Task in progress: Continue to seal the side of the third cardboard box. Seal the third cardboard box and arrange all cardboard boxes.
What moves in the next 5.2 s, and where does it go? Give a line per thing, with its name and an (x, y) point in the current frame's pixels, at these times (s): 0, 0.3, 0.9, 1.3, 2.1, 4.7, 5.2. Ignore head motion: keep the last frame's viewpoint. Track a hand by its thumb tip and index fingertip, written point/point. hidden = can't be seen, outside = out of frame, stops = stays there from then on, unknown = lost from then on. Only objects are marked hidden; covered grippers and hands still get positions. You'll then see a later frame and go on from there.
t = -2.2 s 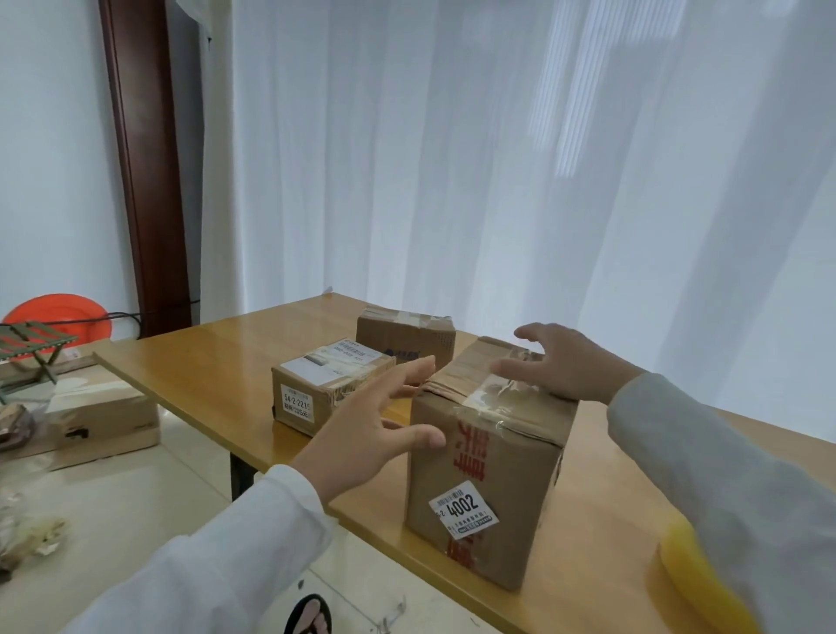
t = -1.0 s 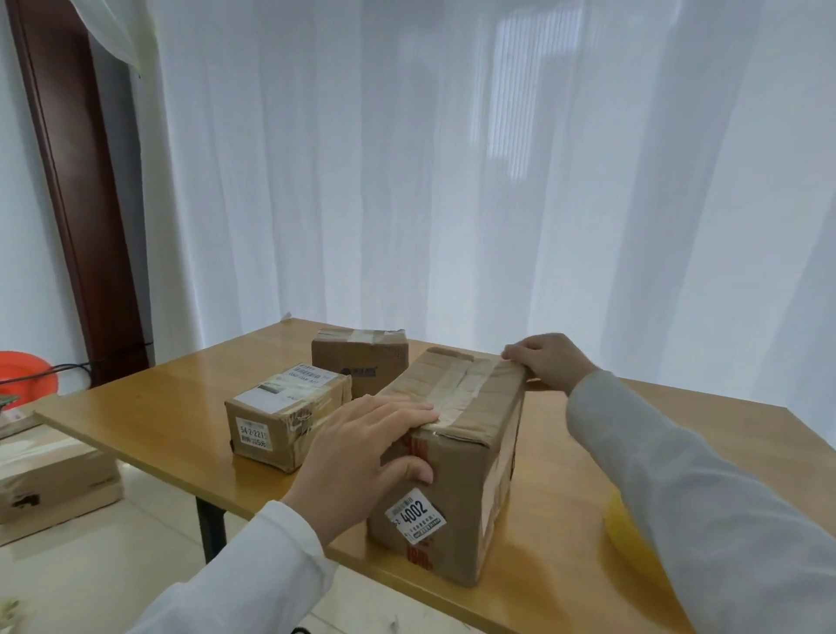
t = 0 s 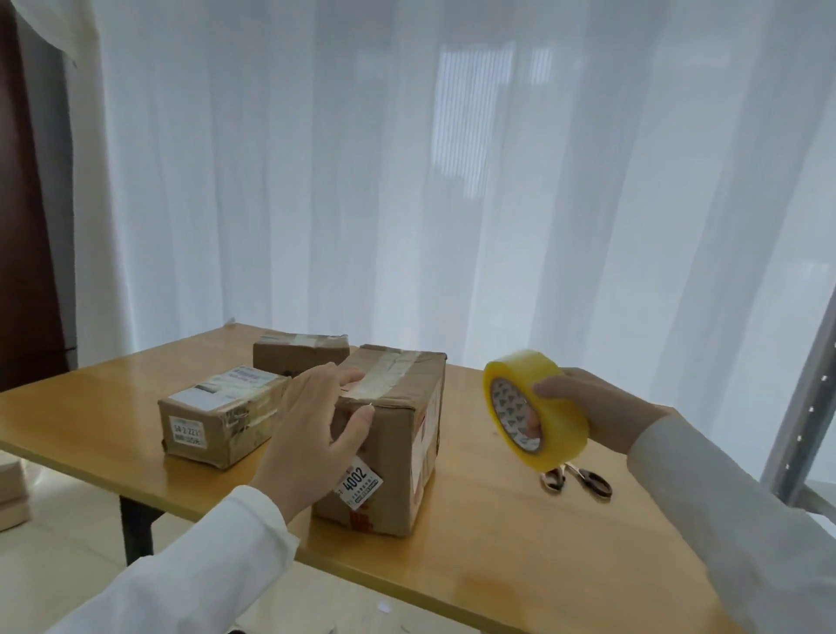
yellow roll of packing tape: (534, 410) (448, 401) (457, 404) (466, 421) (466, 427) hidden hidden
left hand: (375, 407)/(369, 373) (394, 353)/(372, 328) (417, 352)/(417, 351) (439, 364)/(435, 350) (383, 282)/(371, 293) (328, 337)/(326, 331) unknown
right hand: (521, 395)/(512, 398) (460, 397)/(439, 397) (440, 412)/(449, 414) (438, 399)/(440, 415) (421, 391)/(438, 413) unknown

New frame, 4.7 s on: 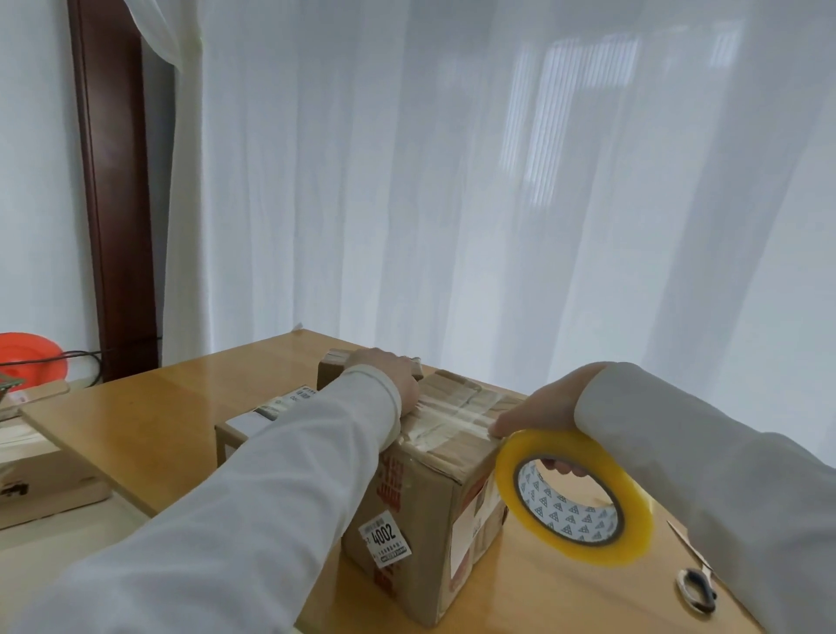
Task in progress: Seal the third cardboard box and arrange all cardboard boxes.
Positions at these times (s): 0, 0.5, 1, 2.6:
yellow roll of packing tape: hidden hidden (559, 543) (548, 528)

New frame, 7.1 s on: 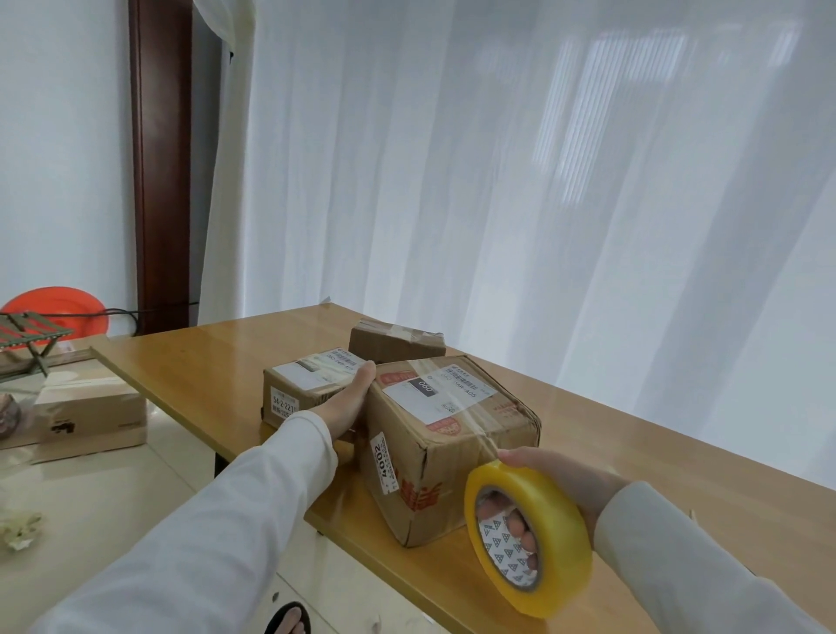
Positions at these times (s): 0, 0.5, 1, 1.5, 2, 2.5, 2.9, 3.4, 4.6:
large cardboard box with 4002 label: (447, 444) (444, 446) (442, 442) (442, 441) (441, 435) (445, 435) (428, 412) (409, 391) (456, 433)
yellow roll of packing tape: hidden hidden (525, 534) (523, 528) (526, 521) (546, 492) (526, 357) (489, 334) (478, 335)
left hand: (379, 358)/(355, 375) (468, 394)/(454, 391) (495, 425)/(501, 414) (413, 449)/(407, 374) (405, 454)/(370, 403) (380, 421)/(382, 443) (386, 421)/(392, 447) (385, 420)/(347, 404) (401, 343)/(391, 368)

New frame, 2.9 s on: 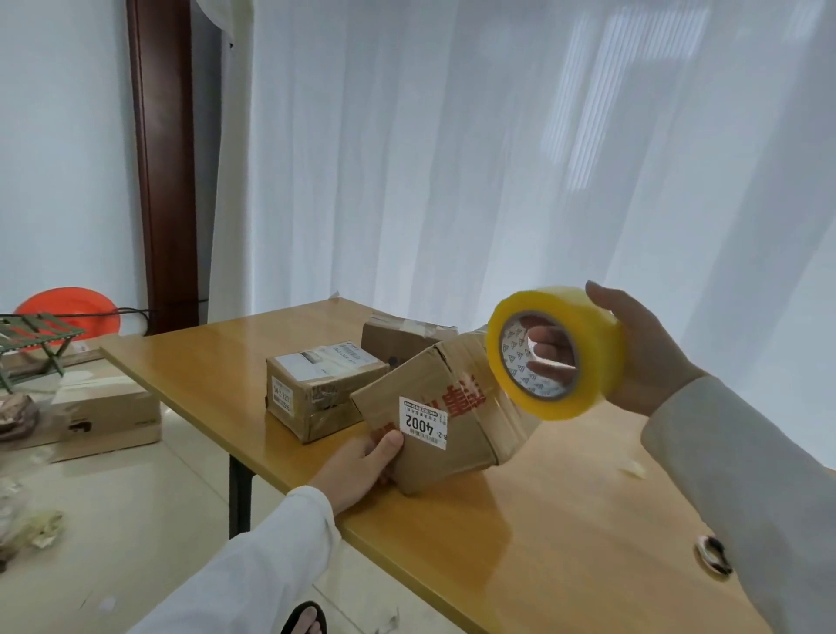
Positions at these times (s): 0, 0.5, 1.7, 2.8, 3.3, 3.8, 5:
large cardboard box with 4002 label: (447, 410) (425, 388) (476, 431) (482, 445) (486, 444) (491, 444) (471, 403)
yellow roll of packing tape: (555, 353) (510, 328) (500, 330) hidden (606, 490) (585, 546) (565, 518)
left hand: (405, 421)/(410, 446) (402, 419)/(362, 402) (416, 338)/(406, 365) (523, 421)/(456, 350) unknown
right hand: (575, 283)/(526, 318) (517, 259)/(507, 300) (480, 253)/(478, 305) unknown

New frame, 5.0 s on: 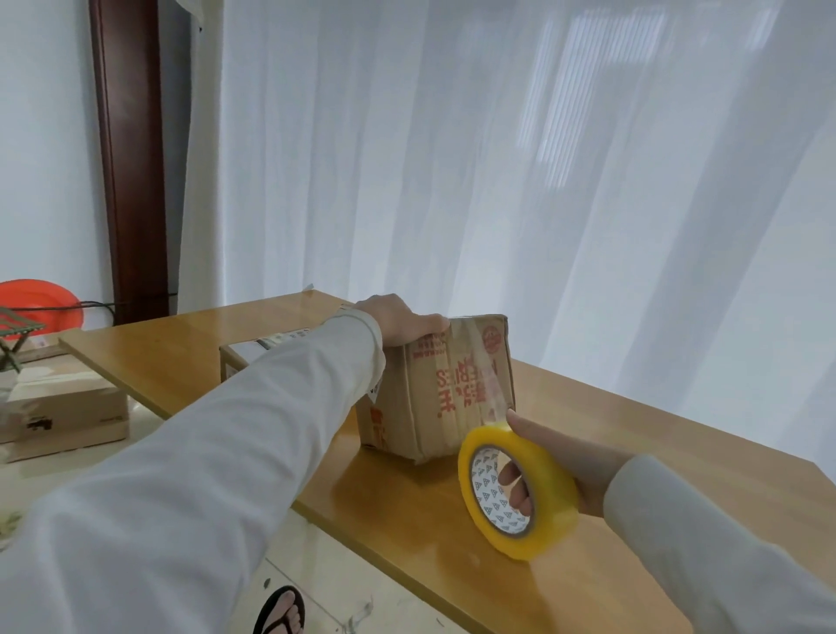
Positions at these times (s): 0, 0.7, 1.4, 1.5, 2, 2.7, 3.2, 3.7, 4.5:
large cardboard box with 4002 label: (435, 388) (429, 372) (419, 390) (414, 414) (412, 420) (458, 429) (473, 441) (477, 446) (465, 450)
yellow roll of packing tape: (517, 492) (497, 475) (498, 456) (509, 439) (510, 441) (487, 317) (488, 331) (525, 343) (545, 356)
left hand: (447, 319)/(408, 333) (419, 289)/(387, 323) (397, 302)/(364, 326) (379, 323)/(351, 348) (361, 336)/(340, 368) (435, 321)/(431, 343) (424, 346)/(407, 365) (427, 346)/(415, 361) (493, 436)/(446, 350)
right hand: (501, 415)/(503, 488) (464, 392)/(474, 435) (490, 393)/(472, 441) (511, 385)/(483, 423) (520, 374)/(493, 415) (496, 251)/(467, 297) (476, 263)/(464, 308) (499, 261)/(490, 313) (515, 275)/(500, 327)

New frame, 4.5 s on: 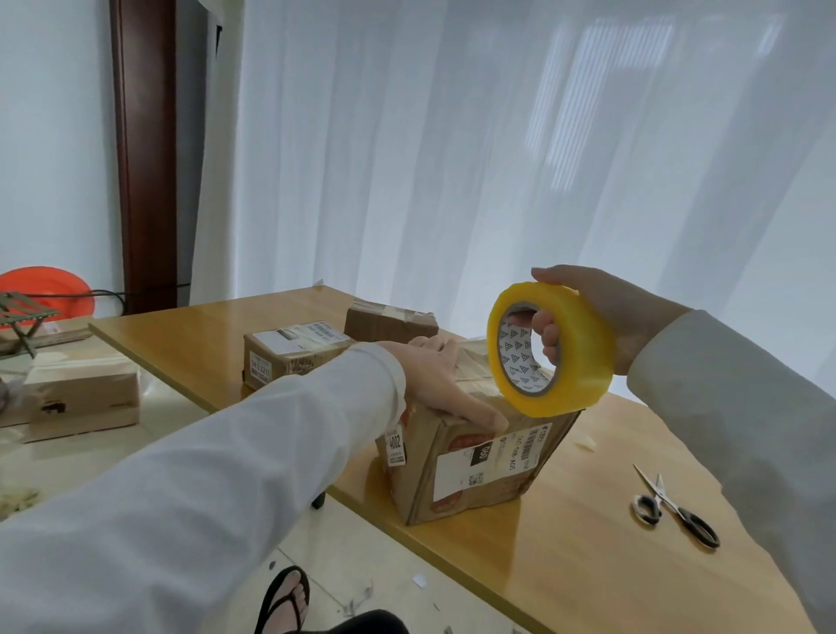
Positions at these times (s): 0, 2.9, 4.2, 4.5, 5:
large cardboard box with 4002 label: (473, 434) (449, 377) (430, 419) stops
yellow roll of packing tape: (549, 349) (536, 496) (526, 489) stops
left hand: (499, 419)/(457, 344) (455, 307)/(427, 330) (452, 361)/(453, 339) (446, 361)/(448, 336) (429, 343)/(431, 351)
right hand: (524, 277)/(510, 323) (503, 405)/(510, 471) (474, 378)/(464, 376) (466, 371)/(466, 363) (453, 387)/(442, 372)

